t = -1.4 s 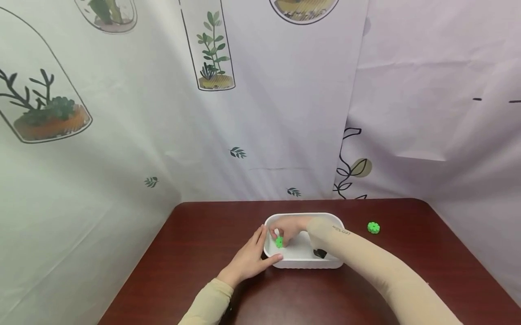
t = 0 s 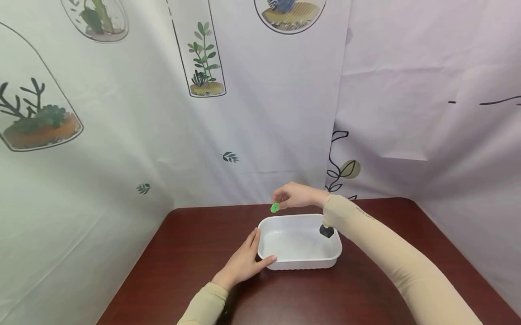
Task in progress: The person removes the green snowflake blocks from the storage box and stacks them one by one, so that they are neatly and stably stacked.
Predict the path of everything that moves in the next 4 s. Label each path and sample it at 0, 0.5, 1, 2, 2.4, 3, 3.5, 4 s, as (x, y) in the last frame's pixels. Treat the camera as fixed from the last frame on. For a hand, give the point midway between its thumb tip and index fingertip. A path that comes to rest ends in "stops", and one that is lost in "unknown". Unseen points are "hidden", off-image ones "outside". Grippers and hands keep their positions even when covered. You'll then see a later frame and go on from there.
green snowflake block: (274, 208) (299, 189) (331, 176) (359, 182) (363, 194) (365, 213) (365, 220) hidden
right hand: (272, 210) (297, 187) (329, 173) (358, 179) (363, 191) (365, 211) (367, 218) unknown

